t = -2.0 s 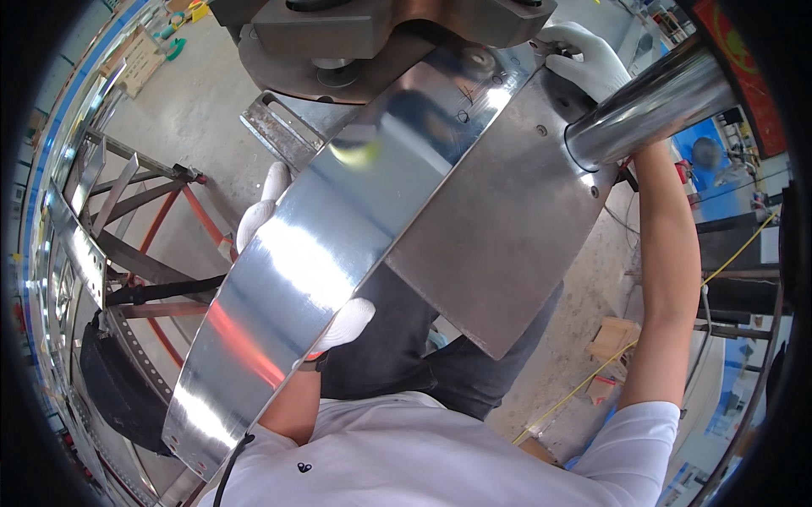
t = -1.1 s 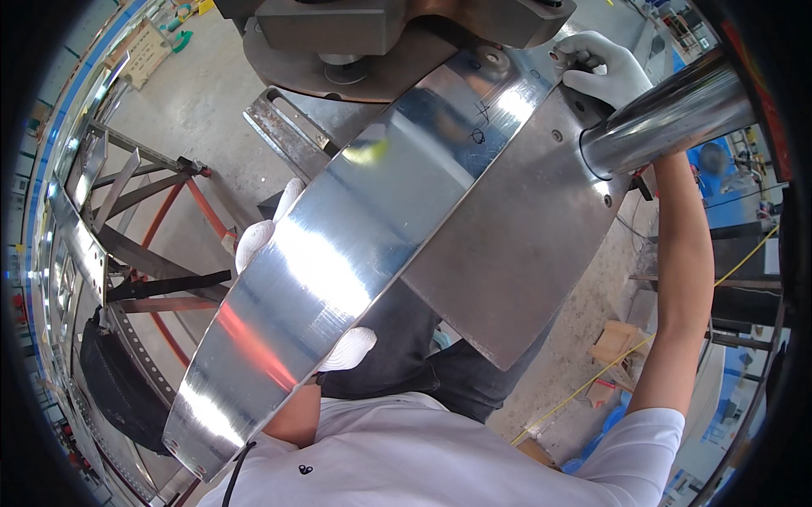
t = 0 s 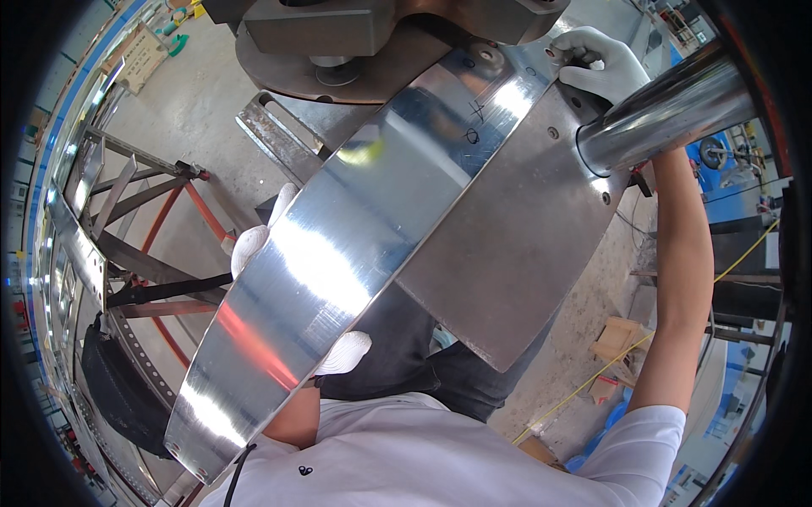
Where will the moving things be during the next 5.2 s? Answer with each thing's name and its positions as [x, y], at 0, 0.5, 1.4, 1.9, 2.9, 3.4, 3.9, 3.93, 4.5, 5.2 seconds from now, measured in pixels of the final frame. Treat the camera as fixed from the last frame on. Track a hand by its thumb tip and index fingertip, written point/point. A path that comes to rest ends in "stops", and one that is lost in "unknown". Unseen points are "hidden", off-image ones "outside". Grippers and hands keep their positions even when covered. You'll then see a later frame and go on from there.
long shiny steel plate: [340, 238] [339, 237] [338, 236] [338, 236] [331, 239] [329, 240] [330, 240] [330, 241] [335, 236] [317, 219]
left hand: [359, 320]/[270, 232] [297, 290]/[274, 231] [360, 332]/[257, 225] [362, 356]/[264, 232] [336, 360]/[243, 249] [271, 377]/[290, 342] [270, 367]/[326, 346] [270, 366]/[326, 346] [280, 374]/[331, 355] [268, 360]/[308, 353]
right hand: [567, 71]/[554, 48] [565, 69]/[554, 48] [565, 69]/[555, 51] [564, 71]/[555, 52] [561, 72]/[555, 54] [562, 72]/[557, 55] [562, 67]/[555, 52] [562, 67]/[555, 52] [560, 58]/[550, 36] [533, 42]/[529, 23]

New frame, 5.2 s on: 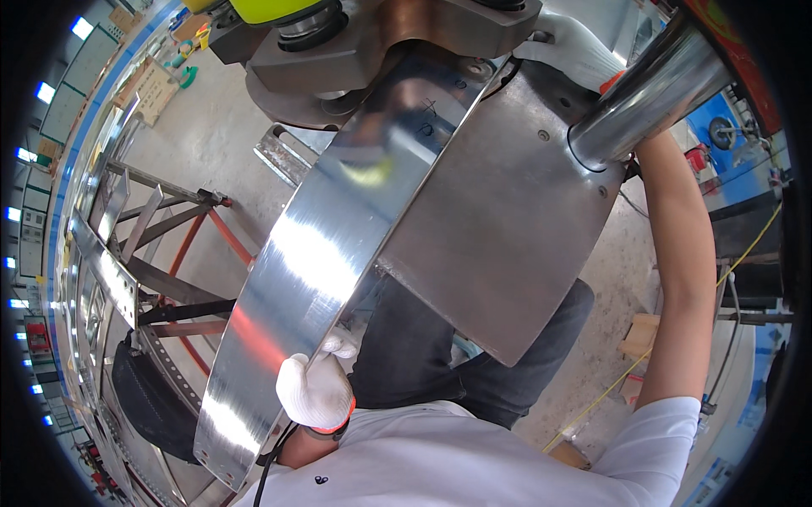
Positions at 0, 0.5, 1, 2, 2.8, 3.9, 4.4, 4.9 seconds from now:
left hand: [292, 365]/[329, 359] [288, 359]/[326, 347] [282, 360]/[327, 342] [289, 364]/[321, 352] [271, 373]/[306, 347] [259, 390]/[319, 384] [259, 385]/[325, 379] [273, 358]/[334, 349]
right hand: [516, 48]/[510, 29] [511, 45]/[503, 25] [512, 46]/[508, 31] [512, 44]/[508, 33] [512, 46]/[507, 29] [514, 46]/[509, 31] [521, 42]/[512, 25] [526, 33]/[514, 18]

